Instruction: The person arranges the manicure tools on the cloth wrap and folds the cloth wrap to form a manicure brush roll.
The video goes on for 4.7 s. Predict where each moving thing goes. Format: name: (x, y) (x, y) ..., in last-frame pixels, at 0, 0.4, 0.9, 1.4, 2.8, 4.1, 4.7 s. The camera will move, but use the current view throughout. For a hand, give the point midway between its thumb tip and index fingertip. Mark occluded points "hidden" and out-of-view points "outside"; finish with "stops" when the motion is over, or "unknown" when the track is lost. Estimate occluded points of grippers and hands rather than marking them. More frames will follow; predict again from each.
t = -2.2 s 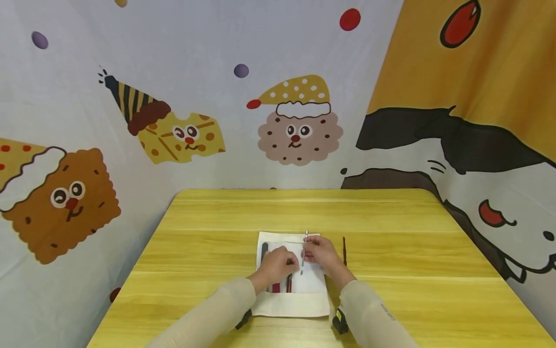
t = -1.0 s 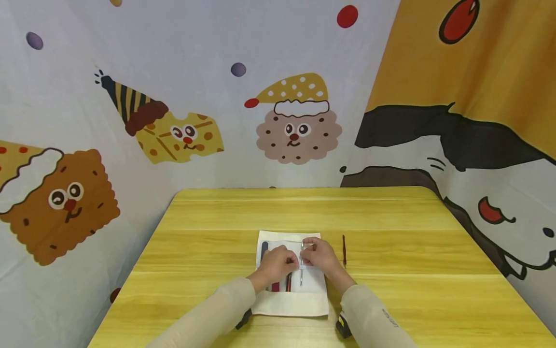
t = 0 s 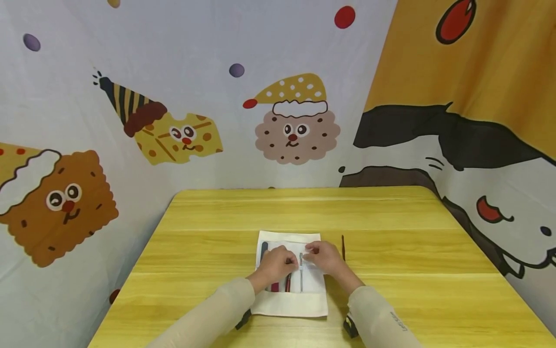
thin red manicure tool: (343, 248) (343, 248) (343, 251) (344, 250) (319, 238) (309, 257) (310, 263)
right hand: (308, 253) (342, 236) (345, 246) (346, 245) (324, 226) (310, 247) (311, 254)

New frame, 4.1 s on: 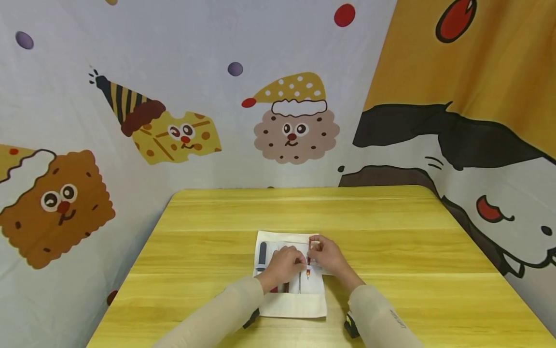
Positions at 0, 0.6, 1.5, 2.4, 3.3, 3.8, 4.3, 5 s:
white cloth tool wrap: (289, 276) (289, 276) (289, 276) (286, 276) (291, 273) (288, 273) (285, 263) (287, 261)
thin red manicure tool: (309, 258) (309, 265) (290, 242) stops
left hand: (307, 269) (307, 269) (307, 269) (272, 231) (256, 250) (263, 244) (251, 255) (254, 255)
right hand: (310, 247) (311, 255) (313, 254) (333, 259) (322, 232) (339, 260) (323, 229) (329, 240)

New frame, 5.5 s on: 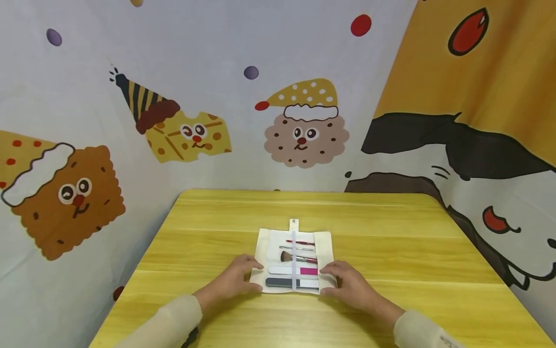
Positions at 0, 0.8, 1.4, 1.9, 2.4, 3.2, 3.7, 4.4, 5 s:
white cloth tool wrap: (294, 263) (295, 253) stops
left hand: (264, 280) (262, 271) (261, 255) (273, 263) (272, 258) (271, 264) (270, 258) (270, 256) (261, 250)
right hand: (322, 283) (324, 269) (326, 255) (320, 261) (320, 262) (321, 257) (320, 259) (320, 257) (325, 254)

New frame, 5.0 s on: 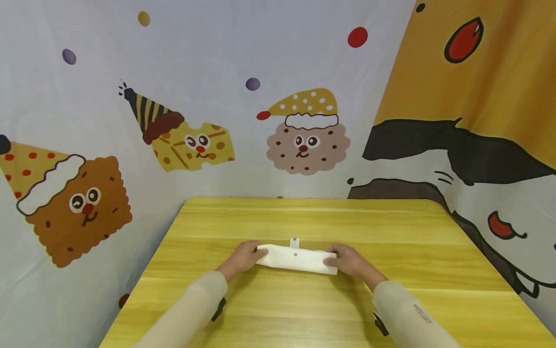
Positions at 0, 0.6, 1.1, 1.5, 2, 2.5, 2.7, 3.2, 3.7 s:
left hand: (264, 256) (279, 254) (284, 262) (284, 255) stops
right hand: (327, 260) (321, 253) (295, 238) (293, 240) (292, 245) (292, 246) (291, 248) stops

